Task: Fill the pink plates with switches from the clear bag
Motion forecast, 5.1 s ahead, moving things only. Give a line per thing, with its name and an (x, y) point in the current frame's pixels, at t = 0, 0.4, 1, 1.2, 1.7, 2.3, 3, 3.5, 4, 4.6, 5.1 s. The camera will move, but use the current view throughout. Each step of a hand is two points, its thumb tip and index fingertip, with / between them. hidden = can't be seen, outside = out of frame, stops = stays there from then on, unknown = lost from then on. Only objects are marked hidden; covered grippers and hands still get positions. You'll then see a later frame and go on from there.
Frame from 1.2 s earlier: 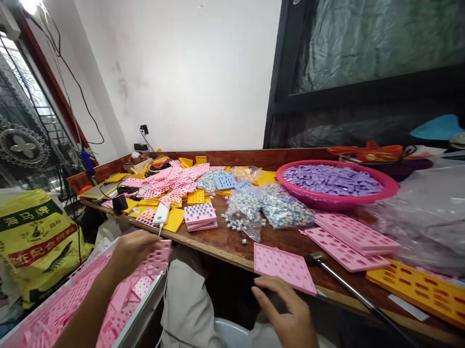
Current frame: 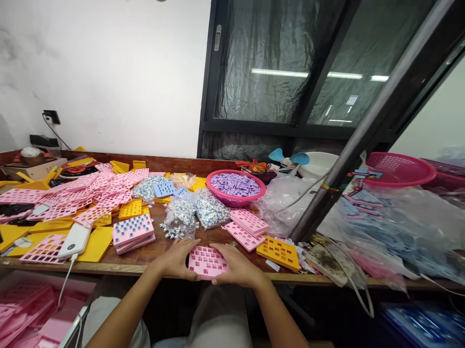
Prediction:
pink perforated plate: (208, 262) (208, 262) (205, 261) (203, 263) (202, 263) (214, 256) (215, 251) (215, 251) (214, 252) (212, 249) (212, 255)
small hammer with black grip: hidden hidden hidden hidden hidden (260, 267) (251, 258) (267, 269) (267, 280) (261, 283) (252, 290)
left hand: (198, 281)/(201, 240) (199, 283)/(202, 241) (198, 283)/(200, 243) (198, 282)/(200, 243) (198, 281)/(201, 249) (213, 265)/(212, 248) (214, 258)/(212, 243) (214, 257)/(210, 242) (205, 252)/(211, 243) (215, 240)/(211, 233) (221, 242)/(222, 233)
right hand: (215, 284)/(210, 244) (215, 284)/(210, 246) (209, 284)/(205, 248) (208, 285)/(204, 249) (205, 284)/(202, 251) (278, 291)/(278, 294) (265, 276)/(266, 279) (280, 292)/(277, 295) (280, 306)/(277, 307) (275, 312)/(268, 311) (268, 315)/(263, 311)

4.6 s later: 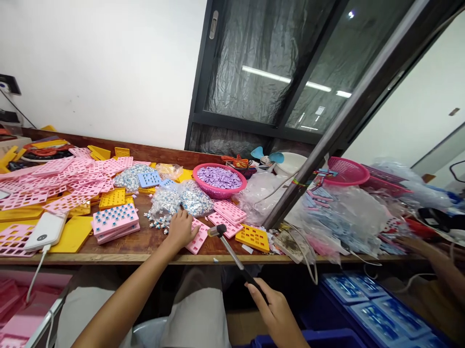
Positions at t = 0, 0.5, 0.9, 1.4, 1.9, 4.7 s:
pink perforated plate: (197, 236) (196, 242) (197, 242) (200, 241) (203, 238) (219, 207)
small hammer with black grip: (238, 263) (231, 269) (228, 271) (232, 270) (223, 268) (222, 253)
left hand: (199, 228)/(196, 222) (205, 229)/(206, 222) (204, 228)/(203, 221) (203, 225)/(196, 218) (202, 226)/(191, 220) outside
right hand: (249, 285)/(242, 285) (243, 288)/(238, 285) (240, 289)/(238, 293) (238, 288)/(234, 285) (235, 281)/(234, 282) (179, 236)/(181, 227)

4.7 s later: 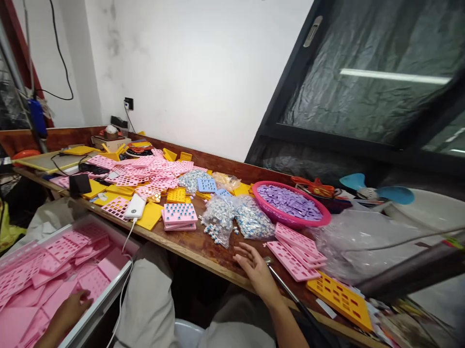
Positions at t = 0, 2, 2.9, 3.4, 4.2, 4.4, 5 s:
pink plastic base tray: hidden hidden (22, 305) (12, 302) (199, 239) (236, 245) (251, 280)
pink perforated plate: hidden hidden hidden hidden (177, 229) (201, 235) (226, 256)
left hand: (88, 295)/(86, 294) (6, 298)/(5, 299) outside outside (184, 235)/(182, 226) (193, 233)/(195, 223) (240, 281)/(246, 275)
right hand: (239, 254)/(239, 244) (198, 255)/(201, 251) (199, 255)/(201, 252) (199, 255)/(200, 253) (204, 252)/(201, 244) (246, 252)/(241, 247) (244, 260)/(240, 247)

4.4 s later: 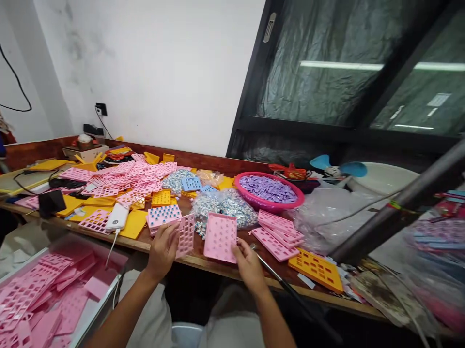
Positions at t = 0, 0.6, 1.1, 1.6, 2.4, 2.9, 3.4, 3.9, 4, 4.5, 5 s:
small hammer with black grip: (285, 284) (285, 284) (285, 284) hidden hidden hidden hidden hidden hidden (268, 272) (306, 261)
pink plastic base tray: (221, 238) (238, 269) hidden hidden hidden hidden hidden hidden hidden hidden hidden
pink perforated plate: (185, 235) (214, 250) (218, 256) (230, 260) (227, 261) (227, 259) (226, 259) (223, 259) (223, 261) (227, 263) (242, 251)
left hand: (178, 234)/(178, 223) (229, 272)/(233, 265) (206, 272)/(207, 232) (218, 273)/(217, 236) (220, 279)/(217, 239) (220, 278)/(217, 239) (219, 279)/(217, 240) (220, 278)/(217, 243) (219, 278)/(217, 246) (217, 276)/(221, 248) (241, 262)/(236, 243)
right hand: (230, 243)/(227, 240) (230, 251)/(226, 239) (232, 280)/(227, 238) (244, 278)/(236, 244) (235, 282)/(224, 247) (234, 281)/(225, 245) (232, 283)/(224, 247) (226, 282)/(221, 248) (225, 281)/(221, 249) (273, 294)/(277, 273) (314, 285)/(312, 286)

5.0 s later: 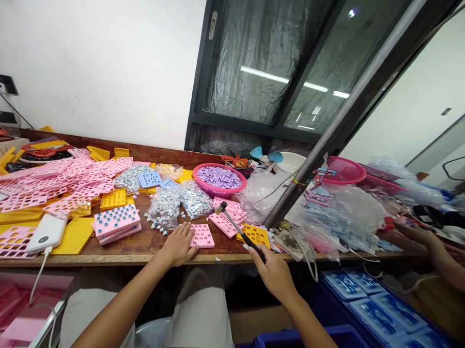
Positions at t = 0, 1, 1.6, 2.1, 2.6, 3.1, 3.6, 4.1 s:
small hammer with black grip: (242, 233) (239, 248) (246, 254) (245, 255) (231, 266) (233, 263) (243, 268) (251, 262)
left hand: (199, 246)/(195, 230) (197, 243)/(193, 230) (189, 237)/(192, 230) (194, 234)/(189, 228) (206, 229)/(208, 225) (204, 223)/(205, 219) (199, 222)/(196, 219) (201, 224)/(194, 222)
right hand: (251, 249)/(250, 250) (251, 265)/(252, 267) (252, 273)/(250, 274) (251, 275)/(250, 276) (242, 285)/(243, 288) (246, 282)/(246, 284) (252, 288)/(254, 295) (254, 282)/(253, 290)

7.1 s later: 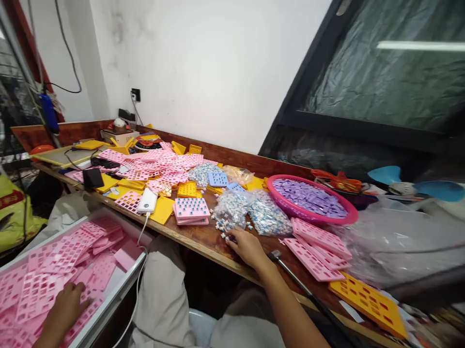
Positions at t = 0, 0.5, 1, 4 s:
pink perforated plate: hidden (53, 289) hidden (160, 273)
left hand: (91, 298)/(89, 290) (58, 278)/(47, 294) (77, 270)/(79, 278) (114, 259)/(105, 222)
right hand: (231, 241)/(228, 237) (248, 230)/(249, 228) (196, 235)/(196, 234) (168, 280)/(170, 269)

